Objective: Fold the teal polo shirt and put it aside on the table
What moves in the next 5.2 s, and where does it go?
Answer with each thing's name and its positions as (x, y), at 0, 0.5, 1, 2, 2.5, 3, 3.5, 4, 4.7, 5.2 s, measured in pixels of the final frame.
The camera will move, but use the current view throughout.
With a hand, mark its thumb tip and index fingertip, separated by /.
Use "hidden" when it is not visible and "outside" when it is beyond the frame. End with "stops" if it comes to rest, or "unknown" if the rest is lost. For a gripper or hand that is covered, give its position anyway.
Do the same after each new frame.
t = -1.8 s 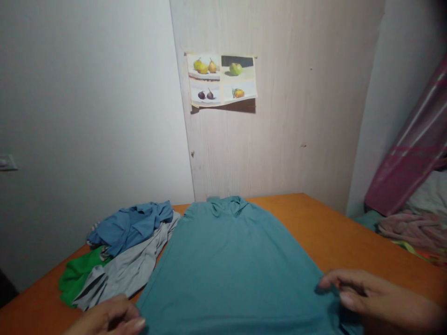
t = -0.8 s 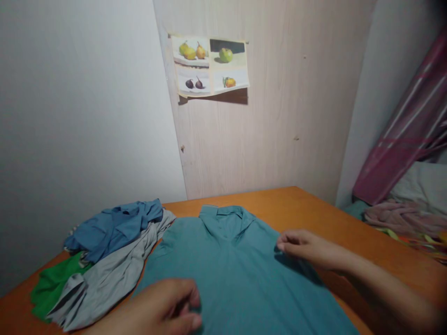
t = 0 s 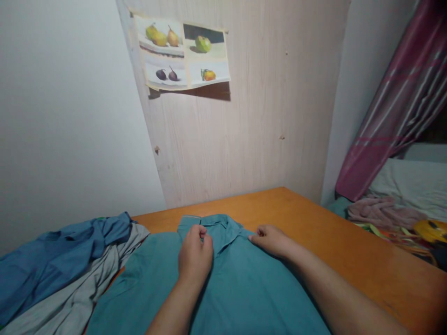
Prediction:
teal polo shirt: (220, 288) (217, 295) (217, 291) (216, 290) (220, 287) (232, 296) (224, 287) (226, 289) (223, 287) (229, 285)
left hand: (208, 237)/(209, 237) (220, 250)/(215, 254) (210, 242)/(211, 248) (229, 242)/(226, 253) (219, 235)/(225, 237) (242, 245)/(234, 239) (224, 234)/(234, 235) (231, 233)/(239, 232) (204, 224)/(208, 228) (231, 242)/(230, 234)
right hand: (252, 236)/(257, 241) (244, 247)/(245, 256) (255, 236)/(255, 240) (236, 251)/(236, 258) (241, 247)/(240, 246) (247, 221)/(248, 236) (241, 230)/(249, 253) (238, 240)/(246, 243) (287, 204)/(292, 203) (257, 221)/(257, 201)

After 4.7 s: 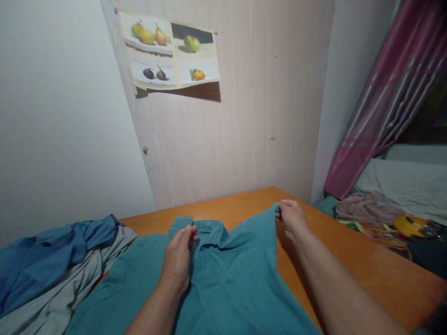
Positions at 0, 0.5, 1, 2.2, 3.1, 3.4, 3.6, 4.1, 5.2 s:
teal polo shirt: (210, 288) (215, 287) (216, 281) (209, 303) (219, 295) stops
left hand: (191, 226)/(197, 230) (218, 243)/(219, 235) (213, 236)/(206, 222) (121, 253)/(118, 250) (141, 298)/(147, 294) (128, 288)/(128, 290) (129, 275)/(132, 284) (118, 280)/(120, 274) (115, 285)/(125, 290)
right hand: (275, 204)/(280, 203) (244, 221)/(246, 202) (283, 203)/(289, 198) (241, 245)/(237, 232) (147, 261)/(158, 258) (153, 265)/(160, 269) (152, 266)/(153, 271) (161, 265)/(162, 268) (161, 253)/(152, 263)

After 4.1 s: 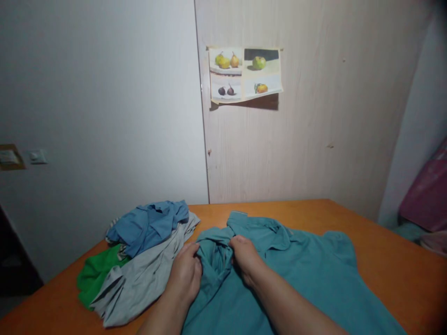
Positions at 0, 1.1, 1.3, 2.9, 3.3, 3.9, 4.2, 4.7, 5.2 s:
teal polo shirt: (283, 281) (283, 281) (282, 277) (279, 280) (278, 277) (287, 277) (275, 273) (269, 274) (273, 280)
pile of blue, grey and green clothes: (138, 256) (138, 256) (138, 256) (138, 256) (138, 256) (138, 256) (138, 256) (145, 249) (131, 250)
left hand: (203, 245)/(203, 241) (201, 248)/(204, 255) (195, 242)/(197, 249) (202, 239)/(201, 251) unknown
right hand: (229, 244)/(229, 246) (230, 234)/(226, 239) (230, 235)/(226, 238) (220, 244)/(220, 244) (225, 244)/(225, 250) (233, 225)/(236, 229) (233, 229)/(232, 235) (226, 238)/(227, 245) (220, 238)/(220, 243)

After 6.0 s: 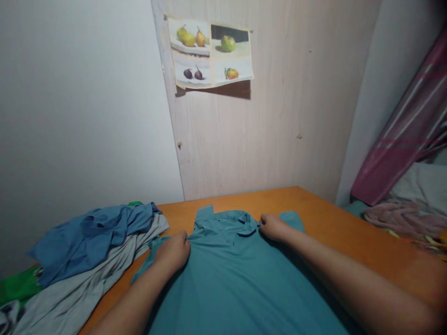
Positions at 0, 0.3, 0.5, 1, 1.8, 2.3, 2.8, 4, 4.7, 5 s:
teal polo shirt: (234, 279) (232, 260) (231, 260) (224, 264) (231, 285) (241, 281) (238, 258) (234, 247) (234, 243) (232, 242)
left hand: (186, 240)/(187, 244) (188, 222)/(186, 212) (194, 235)/(194, 227) outside/(177, 307) (128, 256)/(135, 250) (170, 237)/(172, 231) (253, 236)/(254, 228) (302, 274)/(299, 256) (282, 233)/(272, 225) (276, 232)/(269, 228)
right hand: (259, 225)/(262, 225) (254, 206)/(252, 199) (260, 218)/(258, 212) (290, 301)/(284, 286) (302, 218)/(300, 215) (330, 229)/(323, 220) unknown

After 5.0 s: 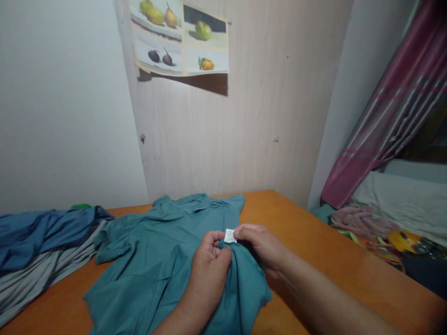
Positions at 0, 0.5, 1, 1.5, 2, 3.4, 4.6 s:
left hand: (236, 245)/(231, 240) (237, 247)/(233, 246) (230, 247)/(223, 243) (229, 239)/(231, 243) (233, 241)/(237, 249) (237, 250)/(237, 257) (227, 246)/(224, 240)
right hand: (236, 237)/(235, 241) (239, 244)/(241, 246) (240, 239)/(239, 243) (227, 262)/(215, 259) (232, 243)/(231, 241) (238, 242)/(234, 241) (239, 254)/(231, 256)

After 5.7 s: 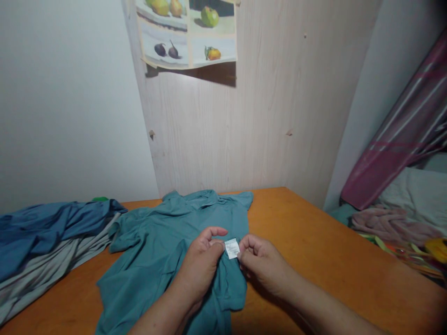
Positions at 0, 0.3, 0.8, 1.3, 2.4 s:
teal polo shirt: (182, 256) (182, 255) (182, 255) (189, 258) (197, 277)
left hand: (228, 244)/(227, 234) (227, 244)/(227, 234) (230, 237)/(229, 233) (208, 223)/(208, 226) (189, 290)/(177, 267)
right hand: (237, 257)/(242, 258) (239, 259)/(242, 259) (240, 248)/(246, 255) (244, 242)/(242, 241) (282, 255)/(272, 231)

